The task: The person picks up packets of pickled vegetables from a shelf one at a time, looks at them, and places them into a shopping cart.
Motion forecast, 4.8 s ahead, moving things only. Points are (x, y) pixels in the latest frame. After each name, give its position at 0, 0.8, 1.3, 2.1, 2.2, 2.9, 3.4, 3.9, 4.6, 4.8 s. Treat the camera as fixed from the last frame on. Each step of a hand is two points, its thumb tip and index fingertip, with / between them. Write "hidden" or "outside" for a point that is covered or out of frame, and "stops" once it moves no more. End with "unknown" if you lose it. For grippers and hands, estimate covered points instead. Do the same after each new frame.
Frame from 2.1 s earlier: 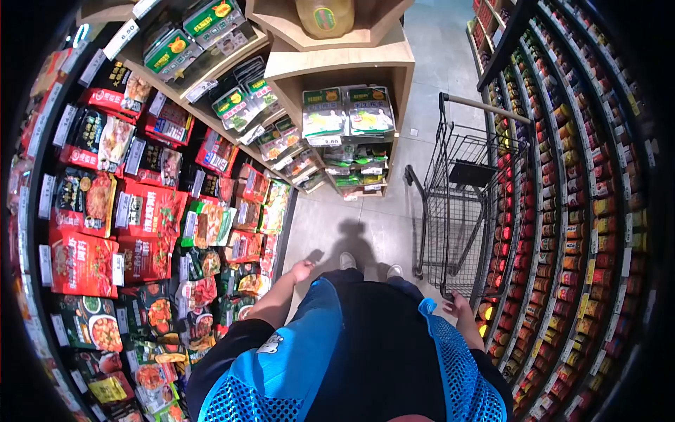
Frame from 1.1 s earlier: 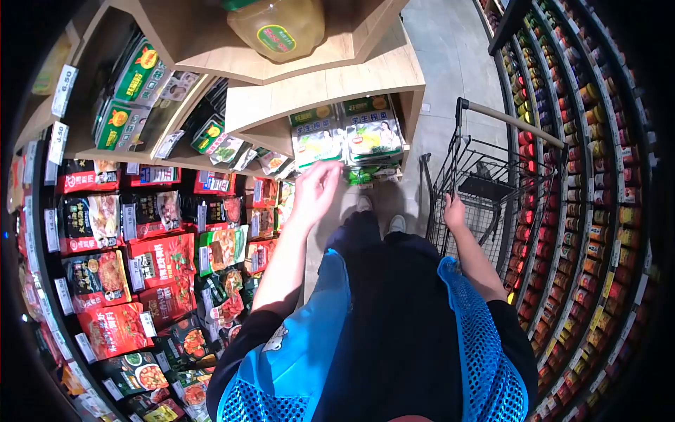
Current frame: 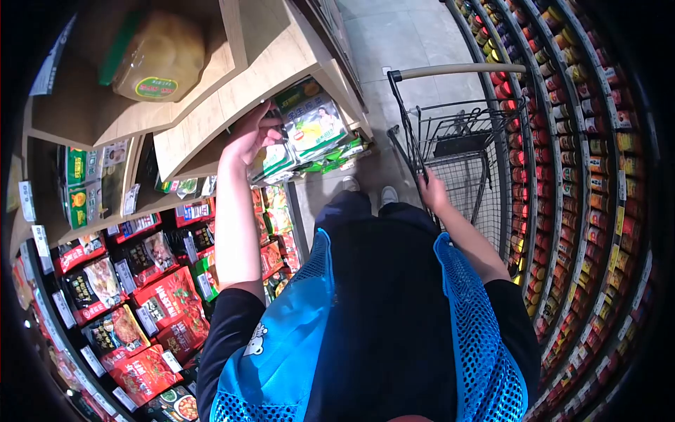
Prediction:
green and white pickle packet: (270, 151) (269, 152) (298, 121) (386, 191) (392, 191) (411, 182) (446, 174) (443, 186) stops
green and white pickle packet: hidden hidden hidden (260, 143) (260, 143) (260, 143) (260, 143) (260, 143) (270, 130) (271, 130)
left hand: (265, 101)/(276, 108) (272, 99)/(274, 107) (262, 113)/(263, 122) (361, 177)/(366, 175) (367, 178)/(370, 177) (377, 167)/(380, 166) (378, 174)/(383, 164) (268, 156)/(250, 144) (283, 149)/(258, 132) (270, 148)/(242, 127)
right hand: (421, 176)/(425, 168) (419, 179)/(424, 168) (419, 181)/(422, 171) (418, 185)/(421, 174) (416, 188)/(418, 176) (412, 202)/(416, 190) (444, 184)/(441, 173) (437, 192)/(439, 191) (438, 218)/(436, 219) (437, 216)/(434, 217)

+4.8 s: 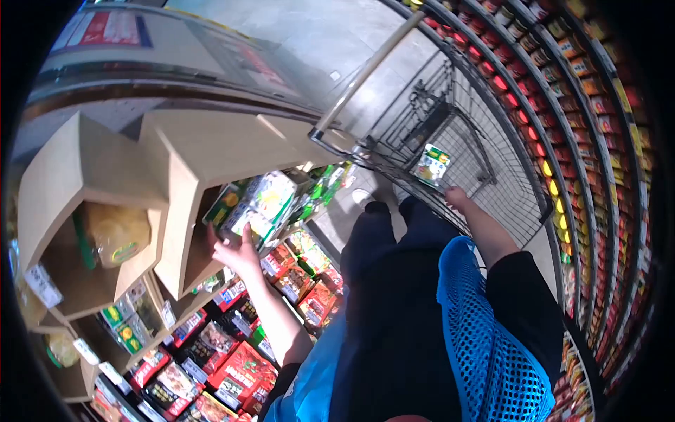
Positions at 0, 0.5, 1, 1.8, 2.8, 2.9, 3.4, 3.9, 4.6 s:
green and white pickle packet: (238, 214) (247, 249) (315, 224) (435, 161) (425, 165) (425, 165) (425, 165) (425, 165) hidden
green and white pickle packet: hidden hidden (241, 221) (241, 221) (252, 217) (265, 223) (380, 182) (448, 167) (432, 164)
green and white pickle packet: hidden hidden hidden hidden hidden hidden (237, 225) (237, 225) (256, 210)
left hand: (247, 229)/(214, 226) (240, 263)/(236, 260) (307, 234)/(300, 227) (263, 212)/(256, 203) (250, 241)/(239, 233) (271, 253)/(259, 246) (323, 238)/(322, 227) (264, 204)/(254, 198) (243, 229)/(231, 223)
right hand: (446, 192)/(444, 194) (416, 166)/(410, 163) (353, 216)/(345, 211) (442, 171)/(442, 170) (439, 171)/(439, 174) (423, 169)/(418, 172) (405, 186)/(393, 179) (452, 170)/(450, 168) (423, 176)/(422, 179)

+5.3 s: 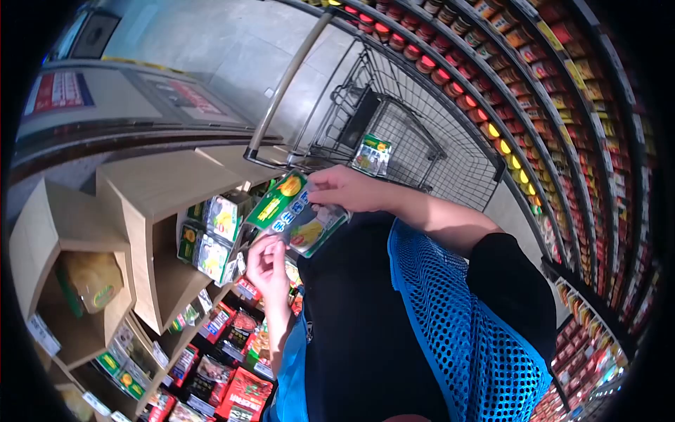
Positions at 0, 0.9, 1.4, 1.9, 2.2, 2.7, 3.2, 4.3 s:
green and white pickle packet: (297, 213) (371, 155) (370, 150) (370, 150) (370, 150) (370, 150) hidden hidden
green and white pickle packet: (205, 252) (205, 252) (208, 249) (238, 250) (316, 182) (381, 151) (371, 153) (371, 153)
green and white pickle packet: hidden hidden hidden (205, 249) (205, 249) (205, 249) (200, 246) (313, 198)
left hand: (278, 245)/(273, 240) (211, 254)/(188, 251) (207, 258)/(193, 256) (246, 261)/(236, 259) (257, 235)/(248, 228) (223, 239)/(207, 237) (224, 231)/(215, 231) (297, 223)/(294, 215)
right hand: (313, 197)/(312, 202) (374, 161)/(373, 160) (371, 165)/(369, 167) (307, 188)/(296, 191) (342, 174)/(333, 165) (384, 158)/(387, 155) (382, 169)/(384, 166) (327, 195)/(314, 194)

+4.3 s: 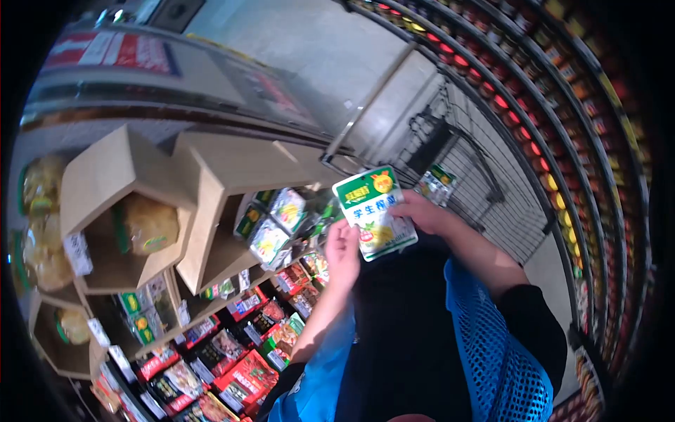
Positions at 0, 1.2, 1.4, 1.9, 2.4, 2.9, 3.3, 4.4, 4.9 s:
green and white pickle packet: (374, 212) (434, 184) (434, 184) (434, 184) (434, 184) (434, 184) hidden hidden hidden
green and white pickle packet: (262, 233) (262, 233) (257, 236) (246, 248) (357, 226) (463, 189) (435, 183) (420, 196) (420, 196)
left hand: (356, 230)/(355, 222) (268, 232)/(244, 225) (270, 229)/(249, 226) (240, 256)/(226, 251) (344, 232)/(309, 206) (269, 230)/(253, 224) (282, 232)/(265, 222) (277, 234)/(259, 223) (270, 236)/(247, 228)
right hand: (389, 211)/(378, 208) (437, 206)/(436, 205) (437, 202)/(436, 202) (436, 203)/(436, 206) (390, 211)/(373, 211) (465, 192)/(467, 190) (441, 194)/(440, 194) (438, 204)/(441, 204) (432, 208)/(437, 209)

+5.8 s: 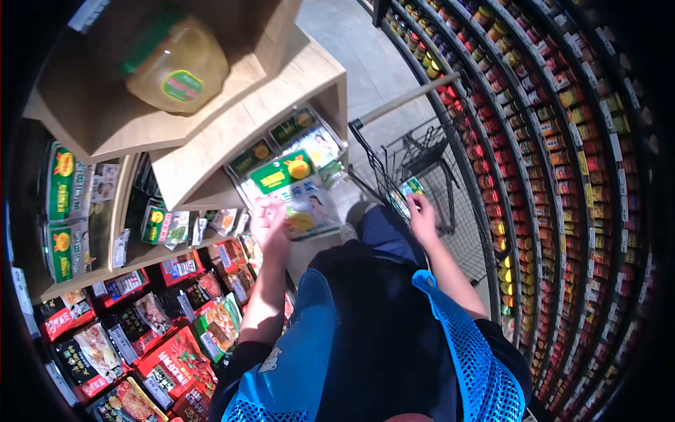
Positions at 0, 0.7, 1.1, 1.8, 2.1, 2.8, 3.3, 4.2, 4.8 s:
green and white pickle packet: (295, 196) (445, 175) (415, 195) (411, 190) (413, 190) (413, 190) (413, 190) hidden hidden
green and white pickle packet: (254, 169) (254, 169) (254, 169) (254, 169) (295, 155) (379, 200) (440, 180) (408, 195) (411, 193)
left hand: (281, 206)/(278, 203) (292, 156)/(281, 144) (290, 148)/(285, 143) (286, 154)/(287, 148) (286, 154)/(278, 147) (357, 211)/(350, 194) (369, 208)/(369, 193) (371, 217)/(374, 210) (272, 178)/(258, 169)
right hand: (410, 198)/(407, 196) (451, 190)/(450, 184) (420, 206)/(419, 203) (409, 206)/(406, 207) (411, 195)/(409, 199) (402, 202)/(391, 191) (446, 187)/(442, 184) (408, 202)/(407, 205) (413, 197)/(413, 197)

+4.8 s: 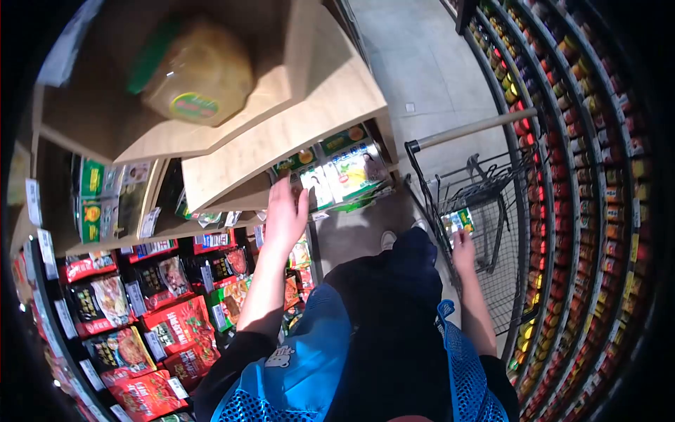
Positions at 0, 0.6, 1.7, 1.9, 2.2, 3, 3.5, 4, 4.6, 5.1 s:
green and white pickle packet: (306, 179) (310, 176) (391, 236) (431, 234) (501, 232) (459, 226) (459, 226) (459, 226) (459, 226) hidden
green and white pickle packet: hidden hidden (302, 178) (302, 178) (302, 178) (307, 169) (335, 214) (421, 231) (465, 233) (457, 224)
left hand: (305, 192)/(293, 179) (311, 190)/(297, 180) (367, 241)/(362, 211) (380, 227)/(376, 200) (342, 176)/(336, 160) (335, 167)/(334, 154) (306, 210)/(294, 194) (340, 215)/(343, 193) (341, 168)/(342, 157) (337, 165)/(331, 150)
right hand: (457, 234)/(457, 234) (454, 238)/(451, 241) (425, 249)/(415, 234) (455, 240)/(450, 231) (496, 244)/(496, 240) (460, 243)/(456, 243) (450, 242)/(445, 233) (439, 248)/(435, 236) (466, 235)/(466, 237) (458, 243)/(456, 245)

